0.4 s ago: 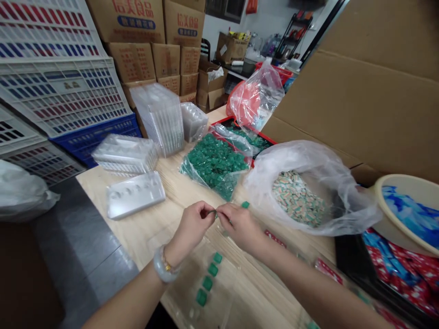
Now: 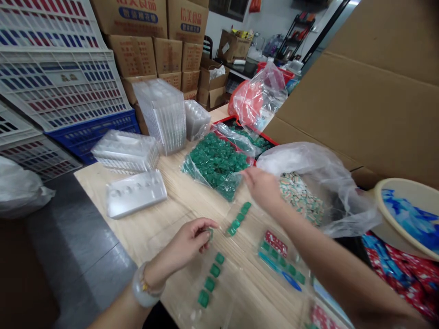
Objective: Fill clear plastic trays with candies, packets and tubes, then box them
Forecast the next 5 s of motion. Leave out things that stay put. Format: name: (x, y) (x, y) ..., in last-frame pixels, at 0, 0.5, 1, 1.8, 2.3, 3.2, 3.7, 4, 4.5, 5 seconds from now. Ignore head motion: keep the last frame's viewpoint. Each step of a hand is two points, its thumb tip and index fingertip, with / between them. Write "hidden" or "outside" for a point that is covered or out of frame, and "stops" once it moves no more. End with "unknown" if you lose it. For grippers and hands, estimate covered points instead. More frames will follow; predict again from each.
green square candy: (209, 233) (206, 173) (190, 292) (199, 316) (205, 318) (208, 317) stops
green square candy: hidden hidden hidden hidden hidden (225, 297) (198, 262) (192, 266) (193, 263) (189, 264)
left hand: (213, 235)/(218, 233) (208, 173)/(212, 168) (184, 300)/(195, 290) outside/(207, 310) outside/(210, 327) (223, 300)/(227, 292) (195, 263)/(195, 263) (190, 266)/(189, 266) (191, 265)/(185, 266) (192, 268)/(190, 269)
right hand: (244, 171)/(244, 175) (244, 155)/(239, 148) (222, 182)/(219, 182) outside outside/(205, 316) (223, 301)/(214, 275) (200, 267)/(190, 258) (191, 273)/(194, 265) (191, 272)/(202, 259) (188, 272)/(198, 264)

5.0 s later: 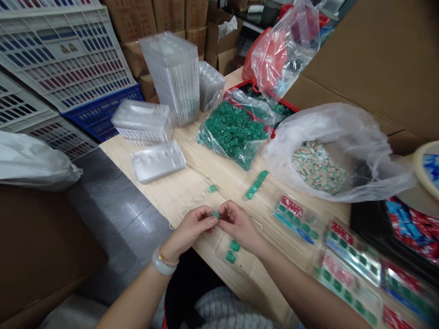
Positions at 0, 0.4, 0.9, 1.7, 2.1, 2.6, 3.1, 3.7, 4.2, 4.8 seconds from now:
green square candy: (215, 215) (215, 203) (206, 188) (218, 197) (210, 189) (210, 179) (209, 189) stops
left hand: (218, 218)/(215, 220) (219, 208)/(215, 212) (206, 175)/(212, 188) (225, 195)/(220, 203) (213, 187)/(206, 199) (214, 177)/(212, 185) (202, 189)/(200, 179) (214, 168)/(217, 164) (237, 142)/(236, 139) (234, 141)/(233, 138)
right hand: (214, 222)/(222, 216) (219, 198)/(220, 204) (227, 184)/(226, 189) (229, 177)/(225, 180) (236, 169)/(237, 173) (292, 93)/(288, 91) (211, 191)/(206, 189) (233, 155)/(232, 148) (249, 156)/(248, 157) (256, 172)/(255, 175)

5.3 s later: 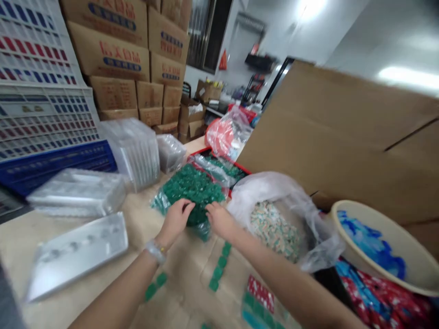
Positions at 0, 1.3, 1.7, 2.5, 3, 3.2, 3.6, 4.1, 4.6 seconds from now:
green square candy: hidden (167, 254) (151, 284) (139, 288) (148, 292) stops
left hand: (194, 202)/(194, 206) (151, 251)/(159, 263) (133, 287)/(138, 302) (116, 324)/(123, 291) (129, 321)/(137, 288) (129, 326)/(137, 291) (174, 199)/(178, 193) (187, 191)/(191, 190) (159, 225)/(170, 216)
right hand: (209, 212)/(206, 211) (151, 241)/(164, 252) (136, 298)/(129, 293) (129, 299)/(132, 294) (145, 300)/(145, 295) (145, 305)/(148, 294) (189, 199)/(186, 194) (203, 191)/(202, 188) (208, 191)/(206, 189)

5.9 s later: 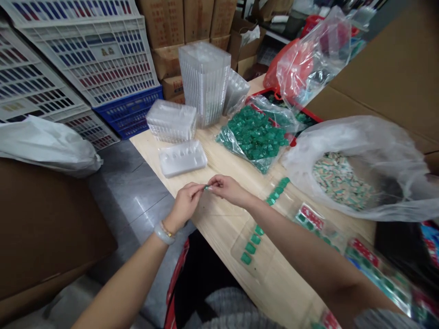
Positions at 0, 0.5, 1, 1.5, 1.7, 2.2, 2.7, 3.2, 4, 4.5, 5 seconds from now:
clear plastic candy tray: (209, 199) (209, 199) (209, 199) (209, 199) (209, 199) (209, 199) (209, 199) (223, 193) (267, 192) (268, 189) (274, 191)
green square candy: (207, 187) (196, 195) (203, 194) (210, 193) (210, 193) hidden hidden hidden hidden hidden hidden
green square candy: hidden (221, 191) (227, 199) (233, 214) (229, 212) (212, 193) (220, 194) hidden hidden hidden hidden
left hand: (200, 190)/(208, 186) (203, 194)/(208, 185) (225, 203)/(226, 195) (226, 214)/(231, 208) (222, 210)/(228, 206) (206, 194)/(212, 187) (220, 184)/(221, 184) (235, 206)/(240, 181) (283, 196)/(277, 185) (273, 186)/(275, 180) (280, 199)/(282, 198)
right hand: (207, 189)/(208, 187) (212, 195)/(212, 187) (227, 204)/(226, 198) (232, 213)/(232, 212) (229, 212)/(229, 210) (215, 194)/(215, 192) (272, 180)/(270, 183) (273, 205)/(274, 195) (301, 267)/(295, 262) (286, 200)/(280, 190) (284, 205)/(277, 198)

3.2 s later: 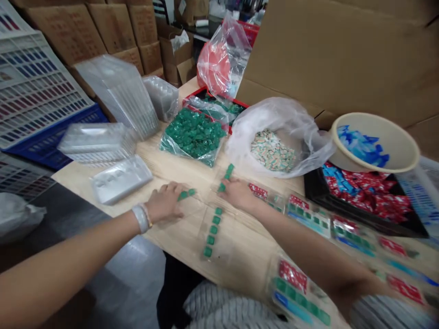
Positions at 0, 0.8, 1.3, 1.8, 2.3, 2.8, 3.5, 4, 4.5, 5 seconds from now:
clear plastic candy tray: (227, 179) (227, 179) (227, 179) (227, 179) (227, 179) (221, 184) (217, 247) (235, 254) outside outside
clear plastic candy tray: (217, 233) (217, 233) (217, 233) (217, 233) (217, 233) (217, 233) (216, 246) (243, 249) outside outside
clear plastic candy tray: (180, 201) (221, 189) (221, 183) (227, 180) (226, 181) (222, 182) (217, 247) (239, 255) outside outside
left hand: (185, 211)/(186, 186) (226, 185)/(220, 177) (216, 179)/(218, 173) (222, 189)/(224, 188) (222, 177)/(219, 179) (222, 183)/(213, 176) (214, 239)/(210, 229) (235, 246)/(235, 238) outside outside
right hand: (220, 196)/(221, 187) (248, 242)/(245, 239) (228, 188)/(222, 181) (229, 193)/(223, 188) (224, 186)/(223, 188) (229, 191)/(232, 181) (248, 263)/(247, 253) (275, 256)/(270, 243) outside outside

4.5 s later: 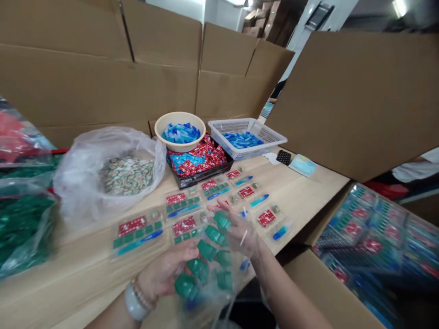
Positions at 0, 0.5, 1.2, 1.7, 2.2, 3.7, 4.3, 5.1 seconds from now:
clear plastic candy tray: (208, 259) (227, 194) (228, 195) (243, 204) (258, 192) (257, 196) stops
clear plastic candy tray: (226, 260) (251, 184) (240, 177) stops
clear plastic candy tray: (205, 256) (230, 187) (234, 186) (250, 195) (240, 202) (243, 203) (236, 213) (231, 215)
left hand: (201, 254)/(210, 250) (228, 184)/(229, 190) (233, 186)/(226, 185) (244, 185)/(247, 191) (234, 198)/(231, 199) (238, 202)/(237, 199) (224, 216)/(222, 210) (190, 277)/(183, 274)
right hand: (228, 227)/(221, 206) (262, 170)/(262, 172) (250, 171)/(248, 170) (268, 193)/(259, 195) (267, 175)/(264, 177) (253, 194)/(249, 192) (248, 206)/(249, 208) (236, 256)/(230, 247)

